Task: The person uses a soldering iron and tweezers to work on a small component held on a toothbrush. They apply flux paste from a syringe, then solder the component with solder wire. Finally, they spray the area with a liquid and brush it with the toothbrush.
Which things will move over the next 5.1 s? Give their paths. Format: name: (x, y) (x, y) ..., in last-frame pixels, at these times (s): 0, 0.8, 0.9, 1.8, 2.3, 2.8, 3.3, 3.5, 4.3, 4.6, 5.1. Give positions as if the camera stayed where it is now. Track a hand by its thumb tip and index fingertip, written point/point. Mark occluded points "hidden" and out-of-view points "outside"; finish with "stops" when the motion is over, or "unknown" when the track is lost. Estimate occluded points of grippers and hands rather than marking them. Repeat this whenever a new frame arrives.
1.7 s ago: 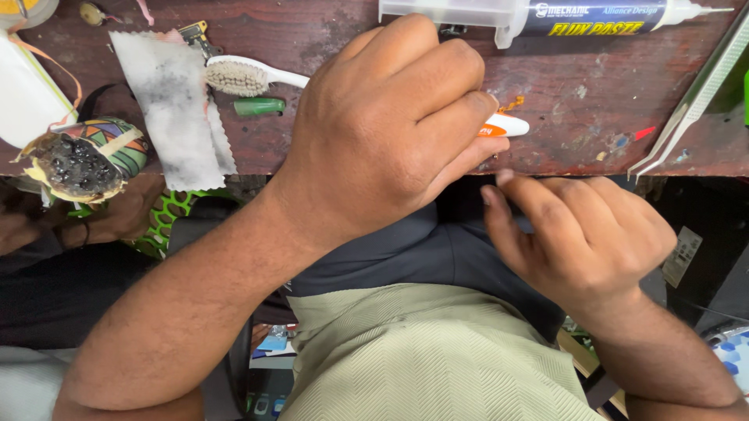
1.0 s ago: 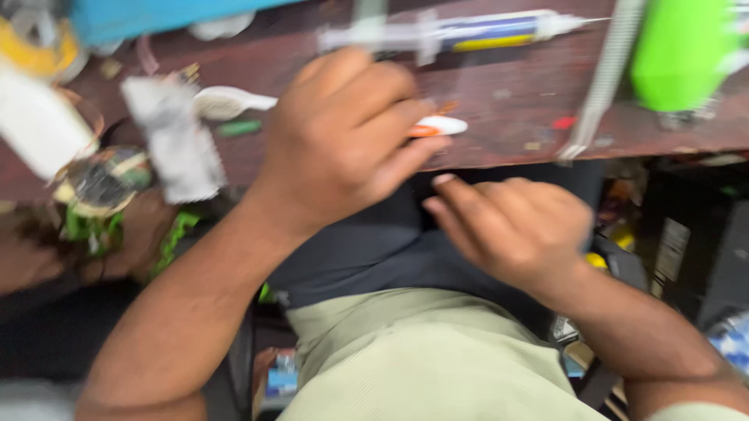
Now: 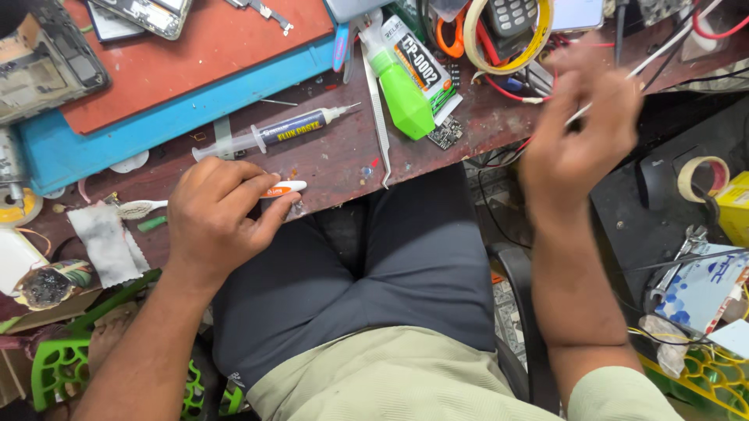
blue spool of solder wire: hidden hidden hidden outside outside outside outside outside outside outside (301, 277)
left hand: (292, 196)/(273, 183) (287, 203)/(267, 189) (287, 205)/(267, 190) (273, 211)/(257, 199) (274, 204)/(253, 189) (257, 200)/(230, 205) (242, 211)/(231, 203) (260, 232)/(245, 228) outside (7, 357)/outside (332, 259)/(298, 268)
right hand: (564, 80)/(564, 56) (621, 14)/outside (619, 15)/outside (301, 284)/(307, 282) (323, 215)/(322, 212) (317, 218)/(322, 220) (317, 229)/(323, 223) (332, 235)/(334, 220) (361, 242)/(359, 225) (370, 251)/(364, 237) (344, 287)/(331, 251)

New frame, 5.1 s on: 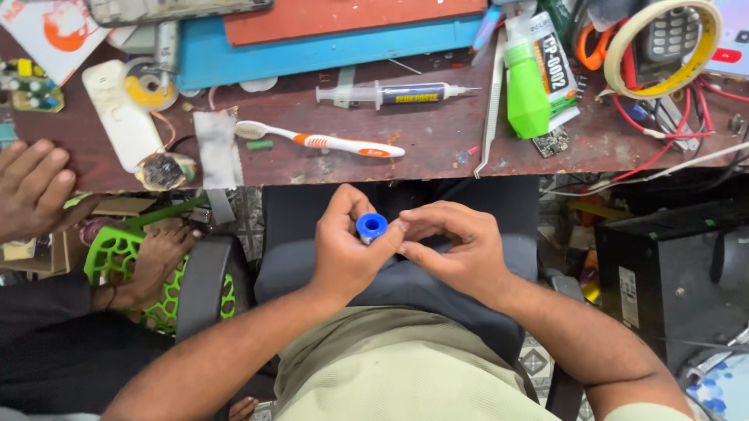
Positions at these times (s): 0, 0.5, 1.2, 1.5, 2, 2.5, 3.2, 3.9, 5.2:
flux paste syringe: (397, 94) (397, 94) (360, 87) (480, 61) (568, 166) (515, 179) (488, 174) (484, 174) (479, 172)
blue spool of solder wire: (370, 228) (370, 222) (303, 214) (311, 213) (331, 155) (323, 113) (325, 97) (322, 91) (321, 91)
left hand: (402, 222)/(368, 220) (406, 244)/(390, 220) (329, 208)/(319, 202) (336, 206)/(327, 200) (345, 147)/(340, 118) (344, 117)/(356, 102) (338, 100)/(357, 82) (337, 95)/(355, 75) (334, 94)/(353, 73)
right hand: (404, 251)/(404, 213) (414, 229)/(419, 190) (353, 110)/(348, 72) (449, 81)/(487, 13) (637, 197)/(548, 179) (576, 177)/(516, 180) (521, 163)/(497, 183) (519, 160)/(499, 176) (517, 157)/(496, 176)

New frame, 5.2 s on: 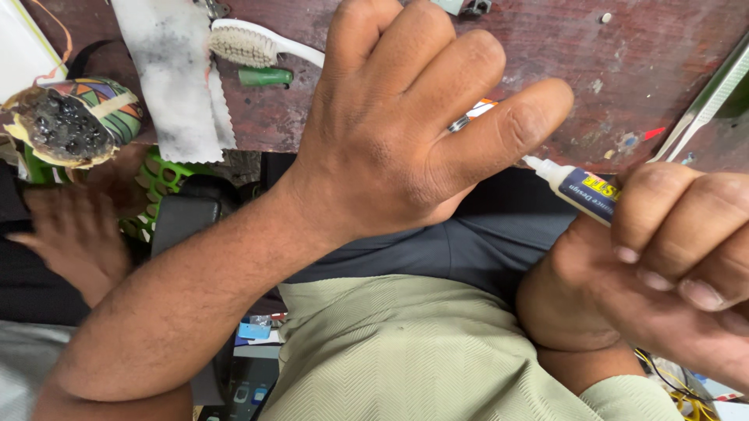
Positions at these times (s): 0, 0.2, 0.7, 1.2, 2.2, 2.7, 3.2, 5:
flux paste syringe: (614, 203) (626, 204) outside (646, 26) outside stops
blue spool of solder wire: (459, 123) (458, 125) (432, 196) (390, 233) (365, 242) (389, 218) (378, 301) (429, 291)
left hand: (476, 118)/(543, 92) (475, 117)/(537, 97) (462, 179)/(458, 144) (452, 208)/(389, 219) (435, 192)/(405, 212) (431, 165)/(418, 164) (430, 237)/(415, 298) (459, 289)/(475, 254)
right hand: outside/(708, 302) outside/(710, 303) outside outside unknown

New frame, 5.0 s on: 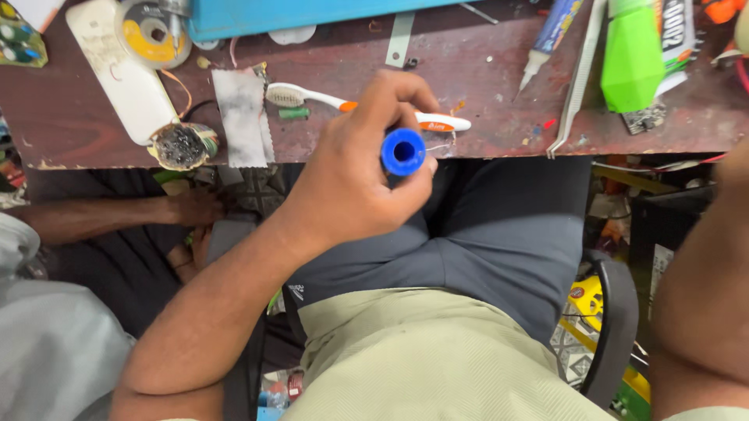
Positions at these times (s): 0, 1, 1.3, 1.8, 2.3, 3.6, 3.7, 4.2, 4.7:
blue spool of solder wire: (403, 152) (422, 150) (409, 150) (402, 152) (419, 154) (423, 153) (425, 152) stops
soldering iron: hidden (561, 190) (571, 198) (582, 183) (551, 193) (579, 169) (581, 167) (574, 159) (570, 157)
left hand: (424, 159)/(419, 107) (436, 153)/(425, 119) (435, 165)/(418, 123) (435, 154)/(416, 124) (439, 147)/(429, 125) (447, 142)/(429, 117) (450, 138)/(432, 117) (451, 133)/(431, 113) (449, 131)/(433, 109)
right hand: (657, 68)/(683, 46) (519, 169)/(529, 165) (526, 173)/(530, 162) (546, 155)/(557, 140) (504, 166)/(519, 149) (527, 147)/(531, 151) (530, 147)/(535, 147) (532, 141)/(535, 151) (528, 140)/(533, 143)

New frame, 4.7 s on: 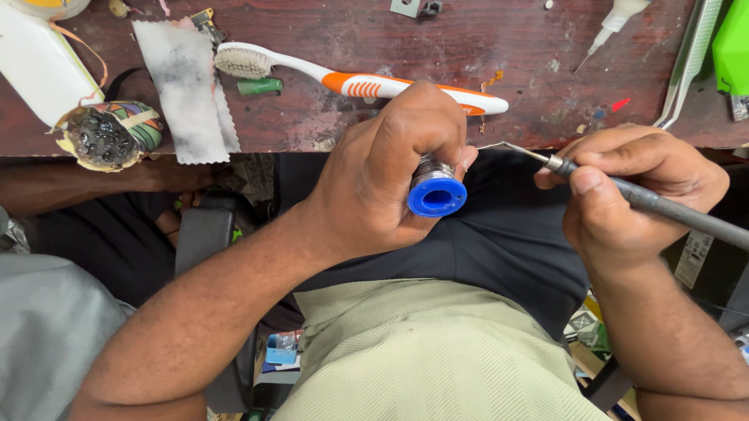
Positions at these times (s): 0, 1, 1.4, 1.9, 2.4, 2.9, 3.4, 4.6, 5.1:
blue spool of solder wire: (437, 191) (457, 180) (461, 177) (460, 179) (456, 176) (456, 175) (457, 176) (456, 178) (453, 181)
soldering iron: (641, 196) (576, 216) (574, 215) (573, 213) (589, 206) (571, 205) (571, 205) (574, 206) (580, 204)
left hand: (473, 160)/(451, 142) (456, 145)/(467, 130) (459, 141)/(466, 129) (450, 145)/(465, 131) (452, 143)/(462, 128) (460, 135)/(466, 123) (465, 132)/(470, 121) (456, 138)/(465, 126) (454, 143)/(462, 130)
right hand: (583, 165)/(587, 165) (518, 176)/(541, 163) (514, 173)/(539, 163) (517, 176)/(541, 163) (532, 172)/(556, 159) (515, 169)/(539, 156) (515, 167)/(535, 152) (515, 175)/(540, 160) (523, 171)/(549, 159)

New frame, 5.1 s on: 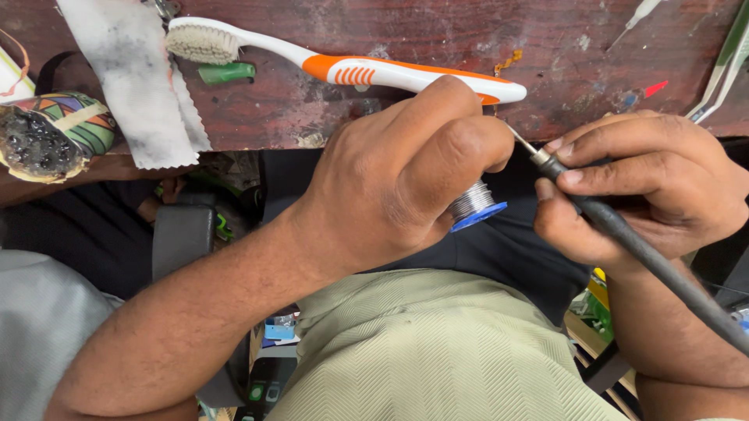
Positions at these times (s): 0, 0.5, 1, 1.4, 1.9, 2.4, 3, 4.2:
blue spool of solder wire: (472, 203) (470, 203) (470, 203) (473, 204) (473, 203) (474, 205) (474, 205) (428, 223)
soldering iron: (609, 220) (607, 219) (615, 216) (612, 221) (607, 222) (613, 222) (605, 221) (622, 230)
left hand: (471, 154)/(487, 148) (470, 156)/(485, 151) (470, 153)/(483, 149) (471, 157)/(485, 151) (472, 155)/(485, 153) (471, 160)/(485, 154) (472, 157)/(486, 149) (472, 160)/(449, 183)
right hand: (543, 178)/(576, 168) (541, 178)/(576, 169) (545, 179)/(584, 167) (545, 178)/(581, 170) (539, 179)/(575, 169) (546, 179)/(581, 171) (537, 178)/(568, 166) (551, 181)/(588, 180)

